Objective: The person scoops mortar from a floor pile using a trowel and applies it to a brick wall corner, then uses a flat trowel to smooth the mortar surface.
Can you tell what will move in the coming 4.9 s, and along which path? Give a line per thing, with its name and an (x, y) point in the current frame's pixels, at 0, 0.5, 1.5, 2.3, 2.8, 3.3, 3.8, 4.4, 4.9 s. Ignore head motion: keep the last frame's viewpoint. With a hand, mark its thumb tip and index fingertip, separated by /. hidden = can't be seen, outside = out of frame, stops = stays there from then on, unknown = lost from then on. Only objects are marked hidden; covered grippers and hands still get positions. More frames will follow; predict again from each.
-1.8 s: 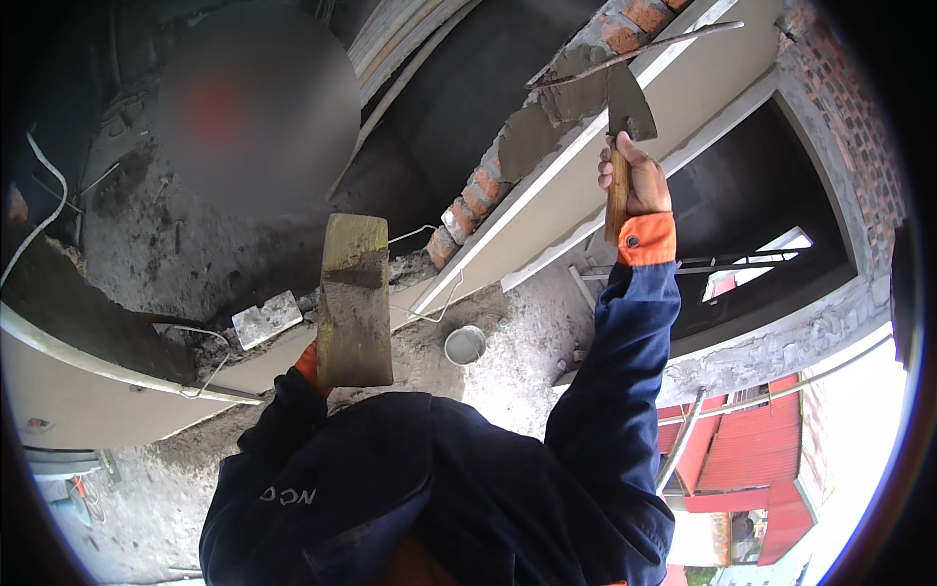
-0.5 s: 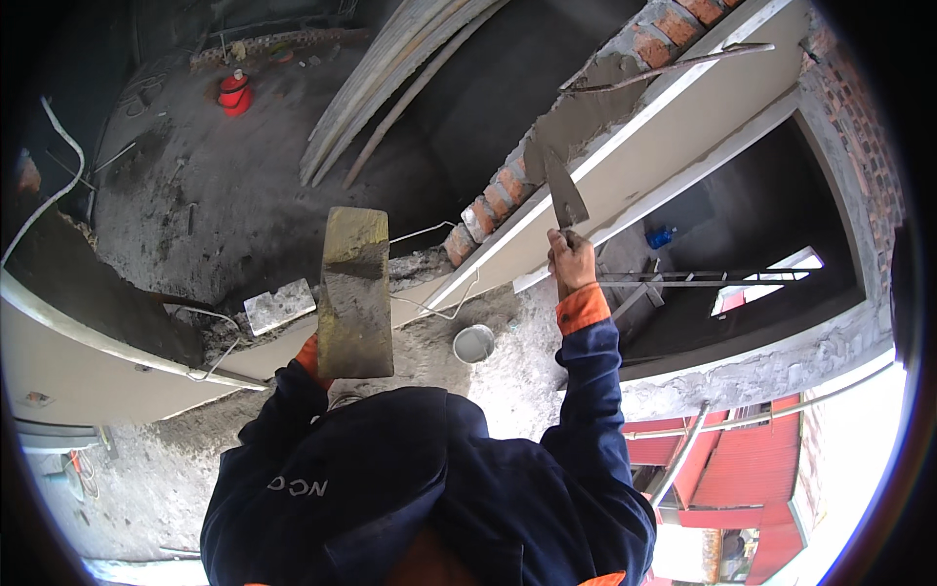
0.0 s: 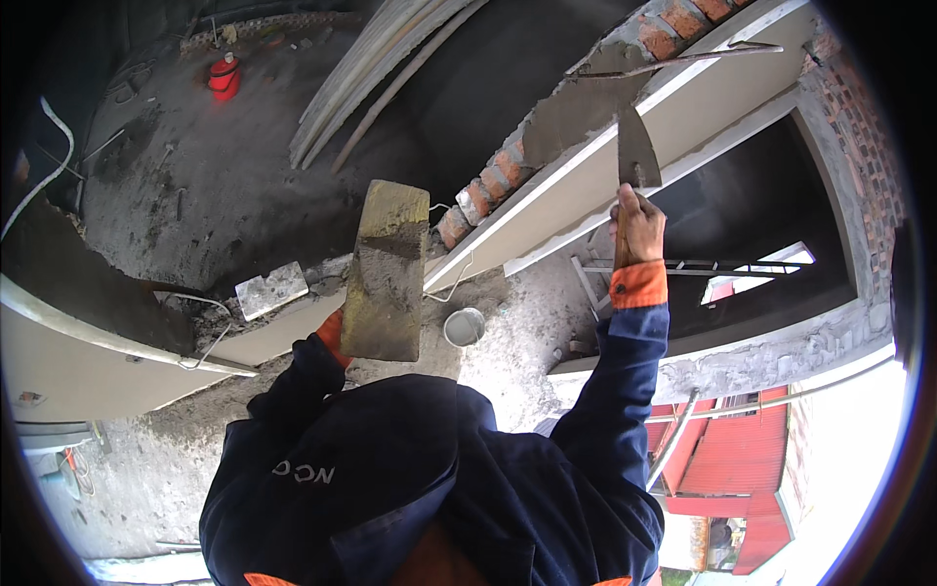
pointed trowel with wooden handle: (634, 170) (498, 262) (598, 115) (549, 261) (503, 218) (537, 204) (581, 235) (615, 209) (652, 87)
yellowish rectangular plastering float: (387, 271) (441, 268) (393, 275) (441, 200) (455, 213) (465, 219) (454, 234) (474, 279) (450, 286)
left hand: (350, 301)/(373, 301) (395, 288)/(418, 289) (356, 309)/(377, 304) (402, 247)/(429, 247) (424, 258)/(448, 260) (430, 261)/(454, 262) (432, 272)/(454, 268) (421, 295)/(444, 301) (402, 311)/(423, 314)
right hand: (628, 190)/(617, 203) (531, 282)/(508, 304) (595, 108)/(593, 115) (544, 308)/(555, 290) (526, 273)/(512, 273) (545, 276)/(559, 256) (571, 306)/(584, 272) (609, 262)/(624, 245) (627, 120)/(640, 124)

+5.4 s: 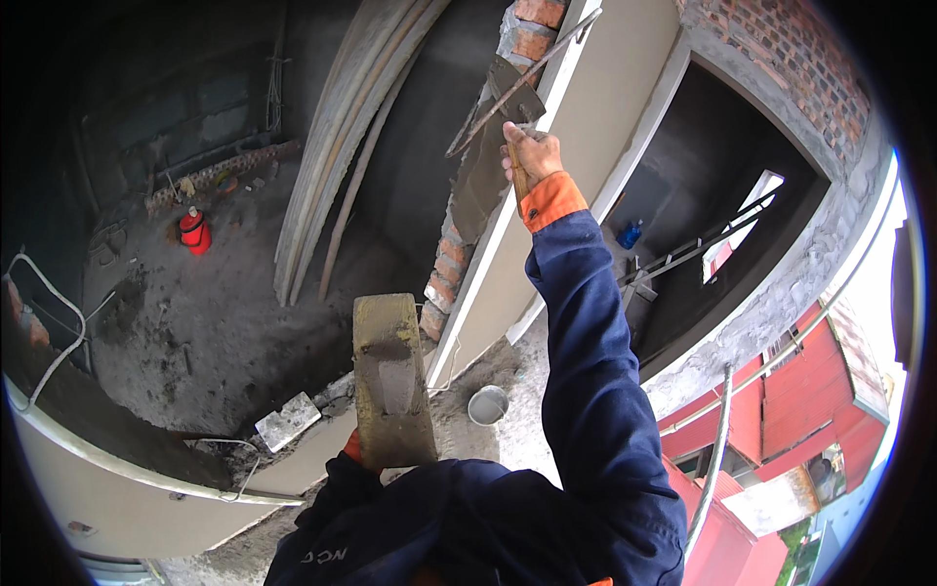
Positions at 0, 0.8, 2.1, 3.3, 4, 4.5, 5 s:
pointed trowel with wooden handle: (518, 111) (540, 122) (535, 204) (553, 96) (535, 149) (528, 294) (526, 267)
yellowish rectangular plastering float: (391, 381) (377, 385) hidden hidden (416, 359) hidden hidden
right hand: (510, 127)/(508, 139) (532, 138)/(527, 145) (534, 257)/(546, 246) (552, 119)/(541, 128) (530, 157)/(525, 170) (543, 355)/(544, 341) (543, 314)/(551, 298)

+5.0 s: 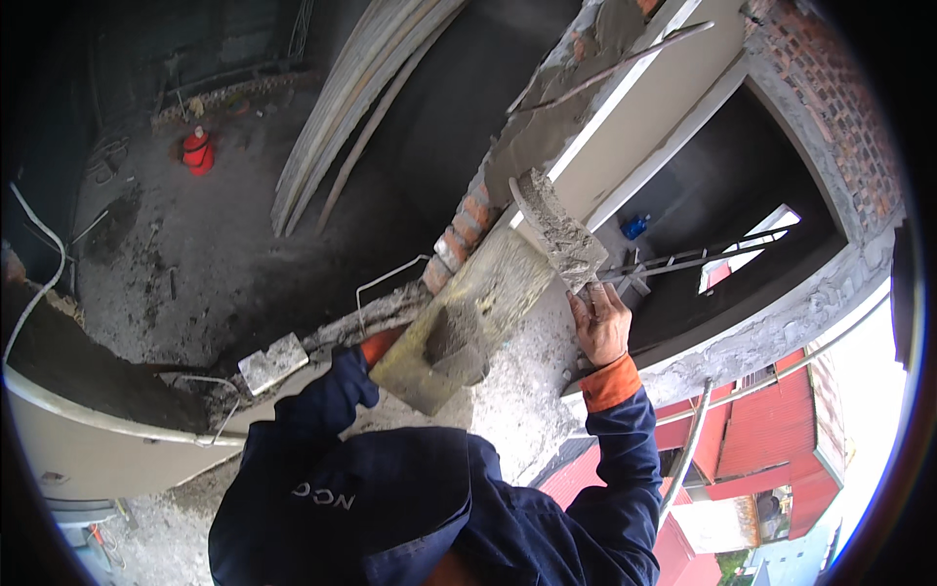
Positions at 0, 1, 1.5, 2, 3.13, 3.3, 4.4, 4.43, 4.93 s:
pointed trowel with wooden handle: (568, 246) (600, 81) (637, 105) (589, 290) (636, 27) (640, 23) (507, 338) (498, 331) (606, 187)
yellowish rectangular plastering float: hidden (402, 339) (408, 309) (452, 255) (407, 333) (400, 334) (438, 243) (445, 240) (421, 334)
right hand: (575, 298)/(587, 284) (599, 86)/(591, 96) (636, 119)/(623, 127) (583, 359)/(591, 331) (621, 34)/(610, 46) (633, 29)/(622, 42) (537, 385)/(548, 366) (533, 383)/(546, 366) (608, 240)/(621, 228)

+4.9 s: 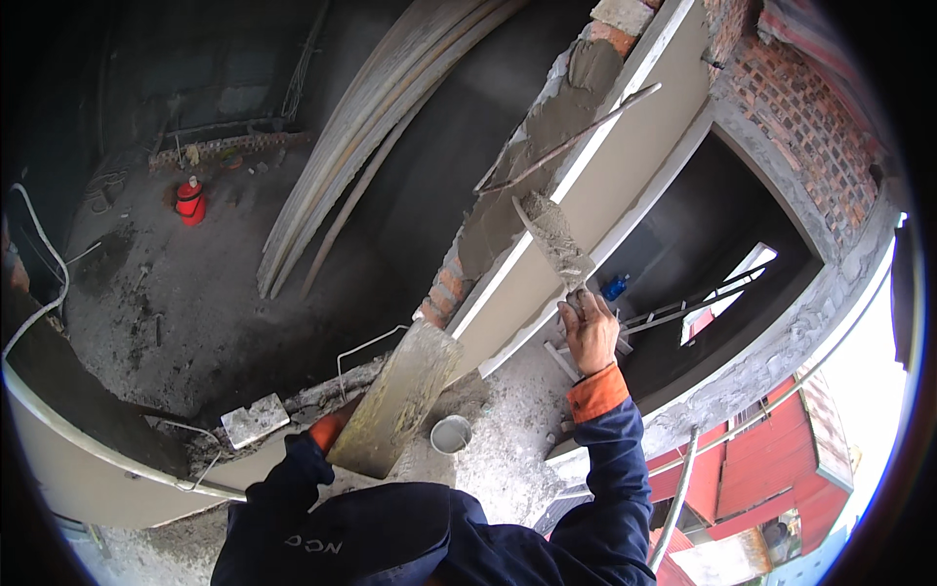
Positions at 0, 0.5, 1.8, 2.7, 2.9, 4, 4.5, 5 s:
pointed trowel with wooden handle: (564, 255) (587, 55) (583, 90) (587, 119) (599, 91) (518, 321) (474, 442) (433, 480)
yellowish rectangular plastering float: (395, 400) (343, 421) hidden hidden hidden (335, 417) (335, 467) (347, 485)
left hand: (362, 402)/(379, 399) (323, 443)/(332, 437) unknown
right hand: (567, 305)/(579, 292) (558, 79)/(558, 91) (560, 104)/(552, 115) (597, 133)/(582, 149) (608, 97)/(598, 113) (530, 346)/(524, 362) (484, 458)/(476, 465) (438, 492)/(440, 500)

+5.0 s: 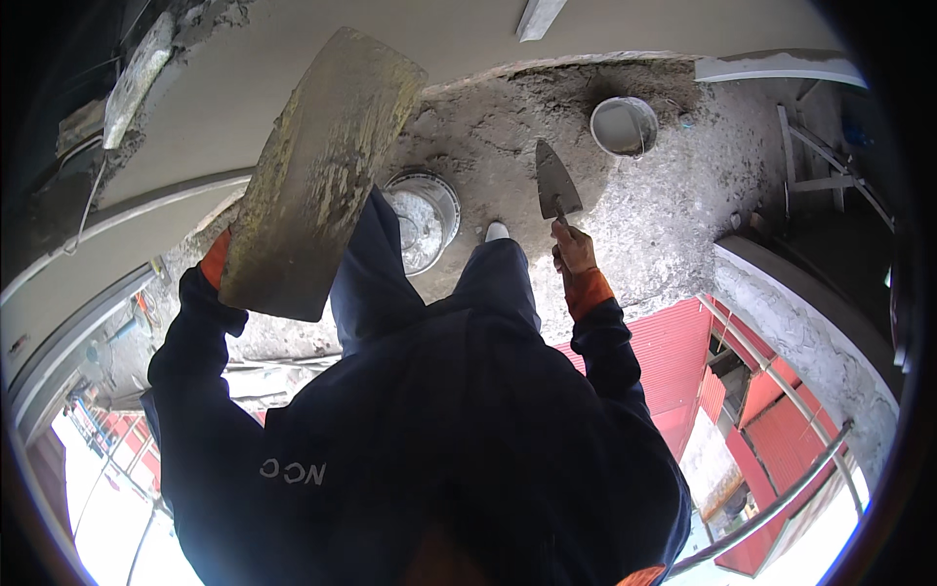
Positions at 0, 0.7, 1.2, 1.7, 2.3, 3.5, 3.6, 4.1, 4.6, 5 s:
pointed trowel with wooden handle: (558, 198) (591, 183) (565, 125) (580, 101) (567, 106) (541, 140) stops
yellowish rectangular plastering float: (318, 176) (475, 218) (501, 204) (472, 184) stops
small gray water bucket with wire handle: (624, 127) (624, 127) (624, 127) (624, 127) (624, 127) (624, 127) (615, 119) (577, 113) (587, 118) (649, 149)
left hand: (241, 215)/(269, 198) (464, 231)/(478, 223) (497, 205)/(491, 214) (481, 185)/(469, 201) (481, 182)/(470, 197) stops
right hand: (558, 224)/(555, 240) (593, 223)/(602, 223) (563, 146)/(570, 150) (567, 118)/(570, 117) (563, 131)/(570, 124) (651, 120)/(646, 118) (644, 108)/(639, 103) (584, 71)/(579, 69) (634, 97)/(630, 92) (697, 140)/(695, 147)

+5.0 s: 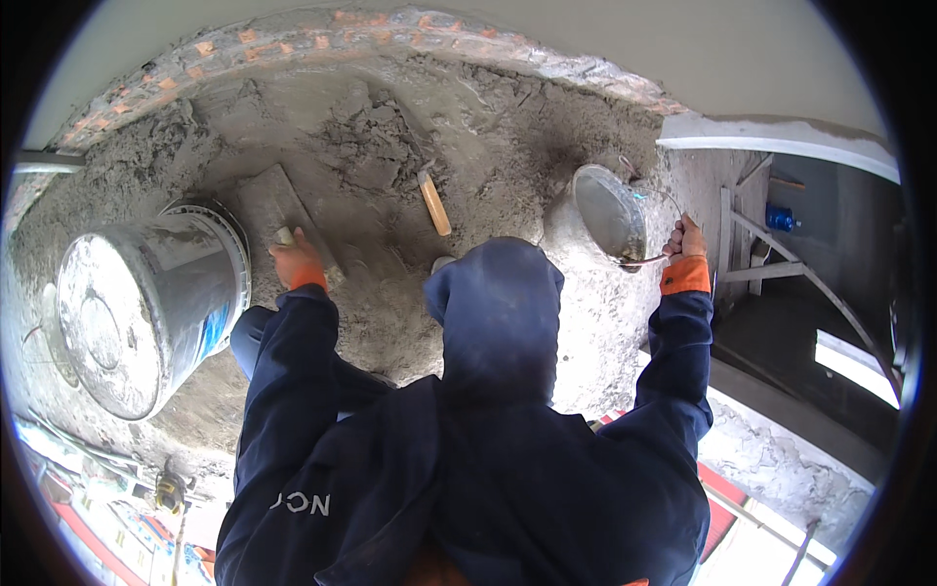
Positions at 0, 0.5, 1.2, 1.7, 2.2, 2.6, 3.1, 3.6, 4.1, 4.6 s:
pointed trowel with wooden handle: (423, 173) (423, 173) (496, 165) (588, 182) (496, 176) (602, 210) (490, 187) (549, 161) (461, 140) (529, 125)
small gray water bucket with wire handle: (600, 217) (609, 263) (625, 260) stops
right hand: (684, 213)/(679, 224) (640, 253)/(650, 256) (481, 190)/(491, 189) (561, 195)/(569, 202) (483, 185)/(481, 183) (565, 210)/(574, 221) (466, 218)/(485, 210) (528, 183)/(536, 177) (457, 174)/(468, 150) (512, 140)/(523, 143)

